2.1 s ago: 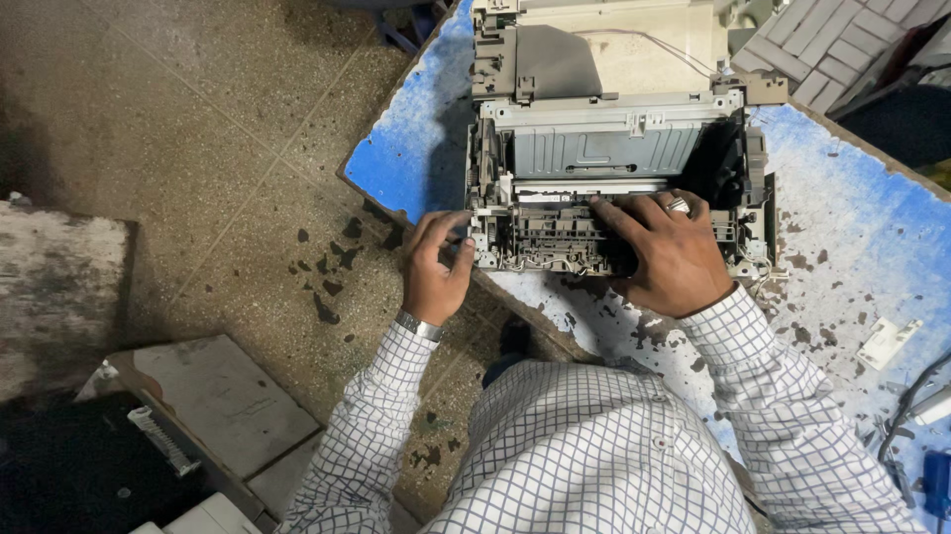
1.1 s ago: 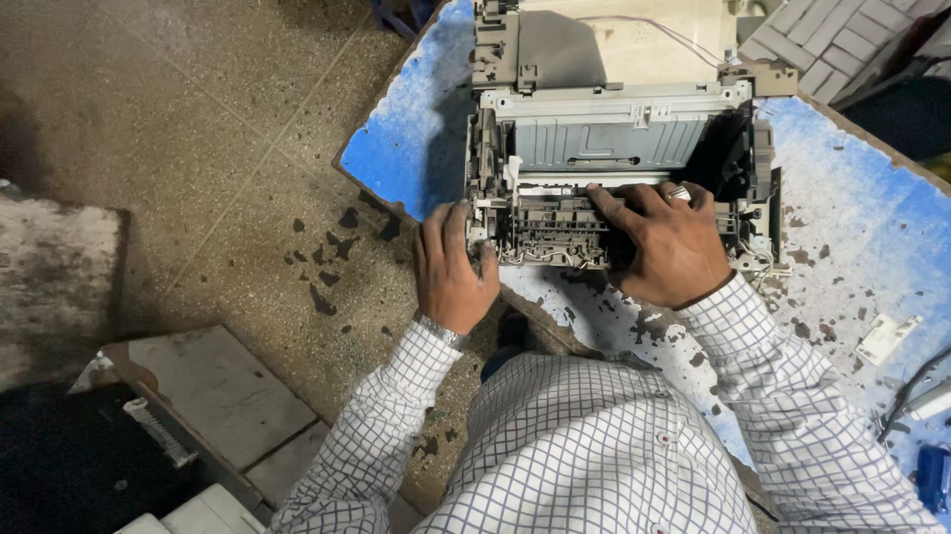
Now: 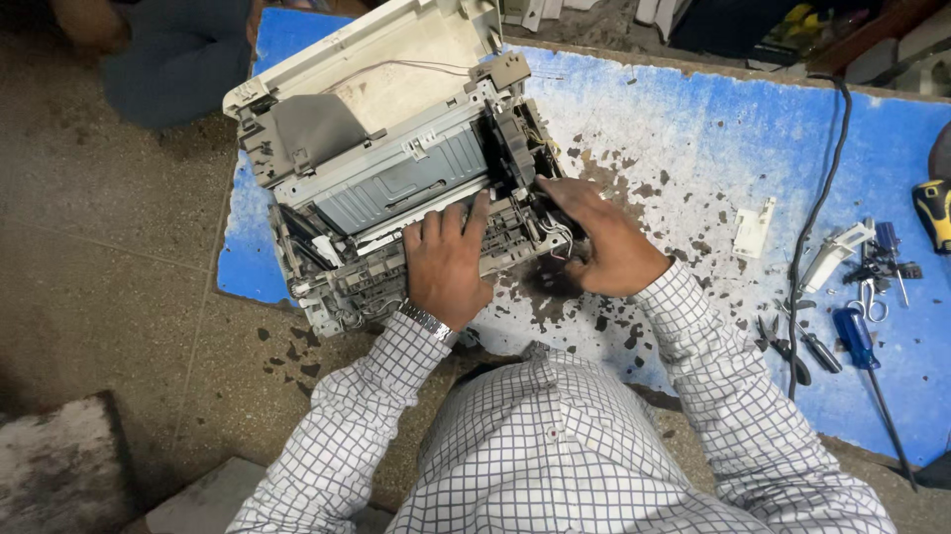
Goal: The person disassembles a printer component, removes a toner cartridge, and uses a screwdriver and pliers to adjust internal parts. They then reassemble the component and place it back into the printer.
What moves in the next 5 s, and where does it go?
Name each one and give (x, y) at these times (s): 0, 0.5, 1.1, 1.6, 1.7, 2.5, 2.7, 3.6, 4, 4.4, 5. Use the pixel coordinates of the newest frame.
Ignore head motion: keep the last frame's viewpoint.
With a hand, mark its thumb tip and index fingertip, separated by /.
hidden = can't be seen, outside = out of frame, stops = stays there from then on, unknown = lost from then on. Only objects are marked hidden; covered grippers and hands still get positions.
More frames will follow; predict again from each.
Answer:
dark printer fuser assembly: (438, 267) (440, 268) (437, 272) (442, 275) (440, 275) (445, 276) (443, 271) (424, 281) (412, 282) (395, 290) (385, 289)
left hand: (479, 280)/(479, 191) (482, 288)/(477, 197) (471, 285)/(468, 204) (481, 285)/(475, 200) (479, 286)/(477, 199) (481, 288)/(477, 197) (480, 285)/(478, 197) (468, 351)/(454, 330) (332, 356)/(289, 331) (337, 351)/(306, 336) (349, 356)/(309, 334)
right hand: (562, 271)/(540, 182) (569, 279)/(539, 196) (549, 278)/(553, 203) (561, 264)/(572, 195) (565, 268)/(570, 197) (557, 247)/(571, 214) (564, 252)/(572, 215) (496, 304)/(499, 277) (374, 350)/(320, 317) (344, 359)/(324, 339) (351, 351)/(321, 340)

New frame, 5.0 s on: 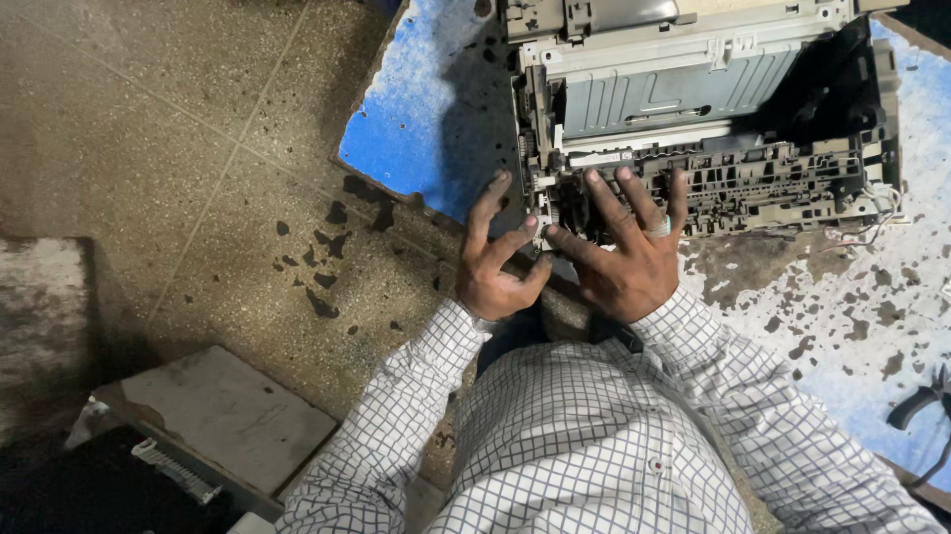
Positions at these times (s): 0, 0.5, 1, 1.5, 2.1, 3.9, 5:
dark printer fuser assembly: (704, 193) (700, 189) (696, 181) (794, 209) stops
left hand: (547, 261)/(537, 220) (550, 259)/(537, 216) (543, 250)/(533, 205) (569, 305)/(559, 292) (933, 324)/(945, 303) (872, 307)/(882, 327) (604, 255)/(615, 258)
right hand: (556, 256)/(548, 231) (549, 261)/(560, 236) (548, 255)/(558, 228) (882, 391)/(914, 394) outside outside (818, 329)/(846, 324)

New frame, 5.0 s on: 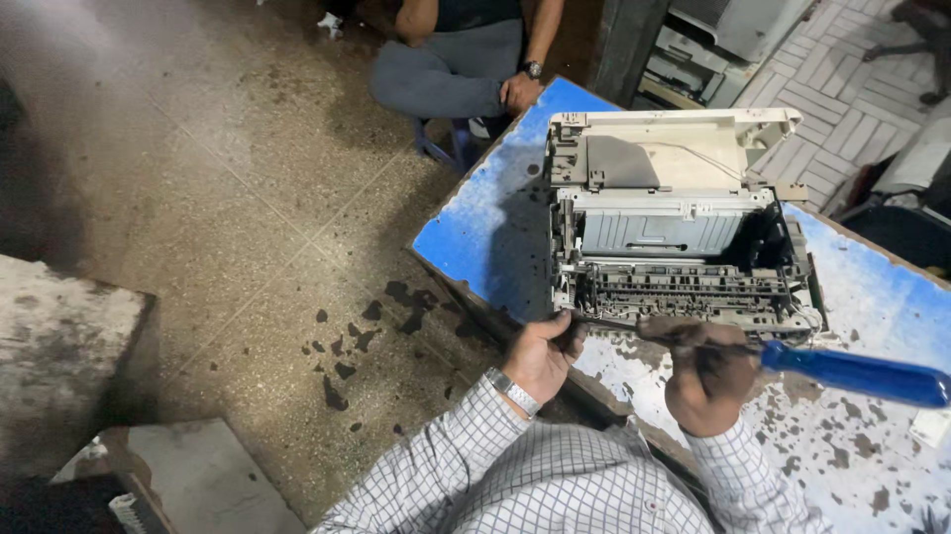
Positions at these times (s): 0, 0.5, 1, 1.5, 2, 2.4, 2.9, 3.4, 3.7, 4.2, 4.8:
long blue-handled screwdriver: (765, 356) (674, 261) (630, 258) (639, 289) (618, 265) (595, 234) (620, 237) (879, 453) outside outside (756, 464)
left hand: (566, 313)/(574, 316) (560, 315)/(559, 296) (569, 312)/(570, 303) (580, 309)/(586, 294) (573, 305)/(588, 278) (585, 298)/(586, 299) (501, 331)/(515, 324) (614, 368)/(620, 370) (738, 390)/(741, 393) (771, 398)/(772, 394) (569, 349)/(572, 348)
right hand: (679, 342)/(691, 335) (631, 286)/(629, 272) (611, 291)/(596, 267) (601, 296)/(604, 261) (595, 281)/(591, 272) (626, 242)/(612, 216) (631, 197)/(621, 207) outside/(919, 457) outside outside (759, 497)/(759, 448)

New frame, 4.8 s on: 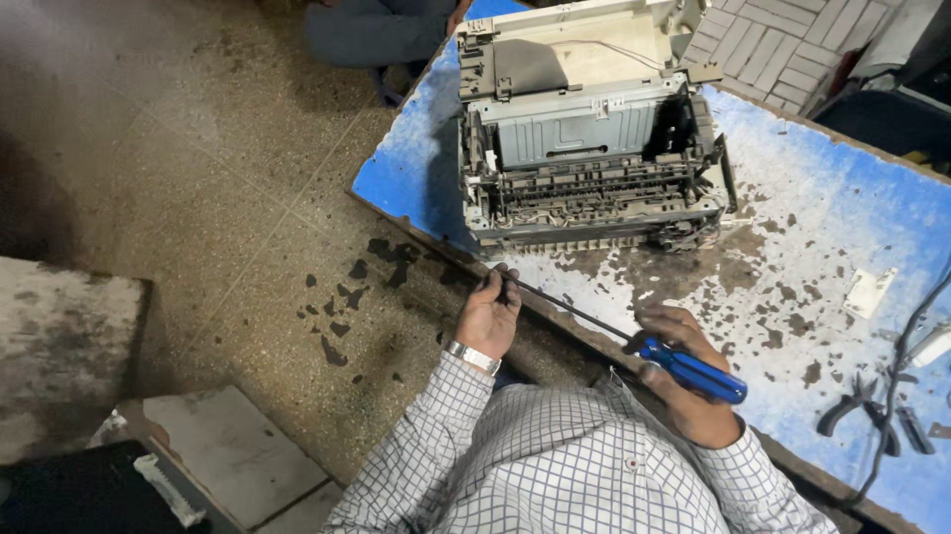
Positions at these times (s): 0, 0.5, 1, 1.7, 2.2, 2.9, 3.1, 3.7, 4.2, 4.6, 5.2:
long blue-handled screwdriver: (630, 340) (542, 374) (501, 365) (508, 376) (504, 371) (729, 442) (780, 385) outside outside (913, 133) (845, 100)
left hand: (494, 272)/(498, 271) (479, 255)/(486, 257) (481, 244)/(487, 245) (497, 287)/(505, 292) (499, 269)/(495, 272) (549, 308)/(554, 305) (596, 311)/(604, 313) (699, 242)/(702, 241) (712, 221)/(720, 225) (679, 228)/(693, 242) (683, 230)/(680, 229)
right hand: (645, 374)/(648, 330) (548, 442)/(567, 390) (500, 408)/(514, 378) (517, 409)/(500, 396) (504, 414)/(525, 390) (757, 446)/(804, 460) (800, 379)/(834, 387) (903, 285)/(913, 293) (908, 231)/(925, 235) (865, 157)/(872, 133) (817, 129)/(820, 112)

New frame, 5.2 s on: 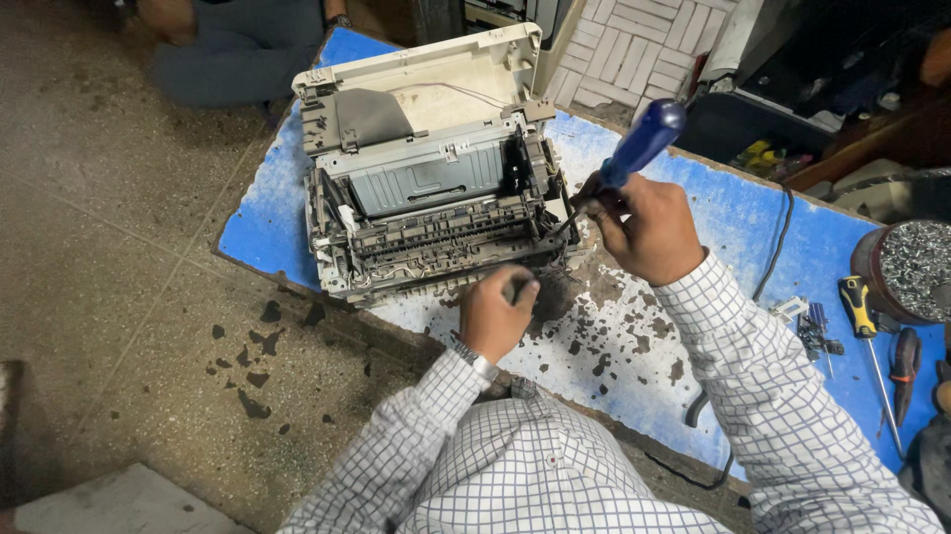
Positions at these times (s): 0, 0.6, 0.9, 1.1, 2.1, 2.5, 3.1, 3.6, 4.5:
long blue-handled screwdriver: (611, 178) (621, 166) (613, 156) (603, 154) (640, 219) (725, 334) (713, 398) (608, 395) (585, 382)
left hand: (528, 282)/(527, 279) (534, 219)/(549, 204) (558, 234)/(562, 212) (560, 220)/(565, 217) (551, 331)/(554, 323) (541, 311)/(545, 302) (554, 304)/(558, 302) (557, 281)/(561, 280) (569, 318)/(571, 310)
right hand: (596, 203)/(592, 190) (574, 198)/(591, 177) (570, 190)/(575, 179) (571, 193)/(573, 170) (711, 110)/(663, 149) (903, 334)/(831, 347) (853, 440)/(798, 433) (633, 438)/(633, 417) (618, 415)/(599, 407)

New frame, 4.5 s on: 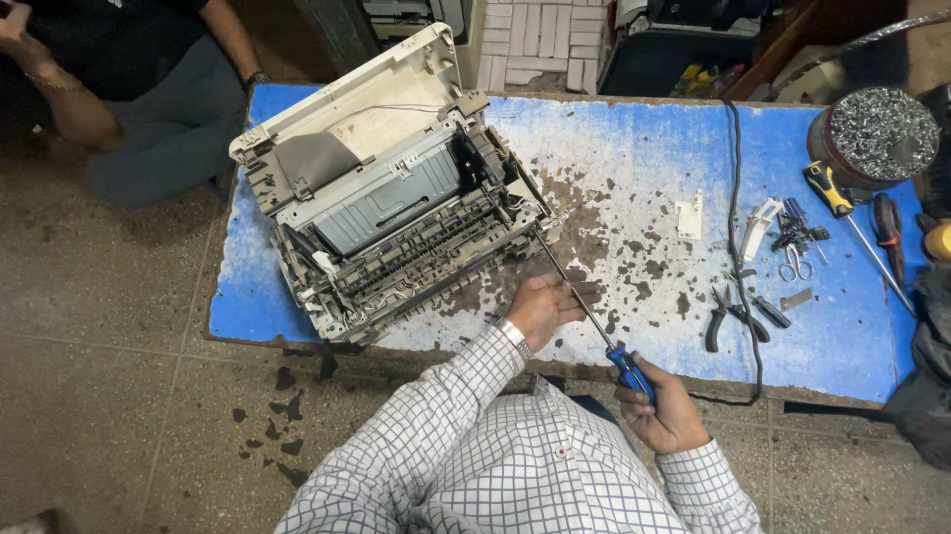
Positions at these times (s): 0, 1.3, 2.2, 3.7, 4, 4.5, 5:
long blue-handled screwdriver: (600, 332) (604, 320) (594, 312) stops
left hand: (567, 278)/(566, 271) (564, 278)/(558, 273) (402, 350)/(393, 341) (358, 357)/(313, 326) (358, 358)/(317, 326) (361, 359)/(321, 326) (289, 339)/(277, 307)
right hand: (641, 354)/(622, 353) (638, 354)/(631, 336) (483, 265)/(473, 245) (475, 257)/(470, 243) (477, 258)/(466, 246) (469, 280)/(466, 257) (518, 305)/(526, 276)

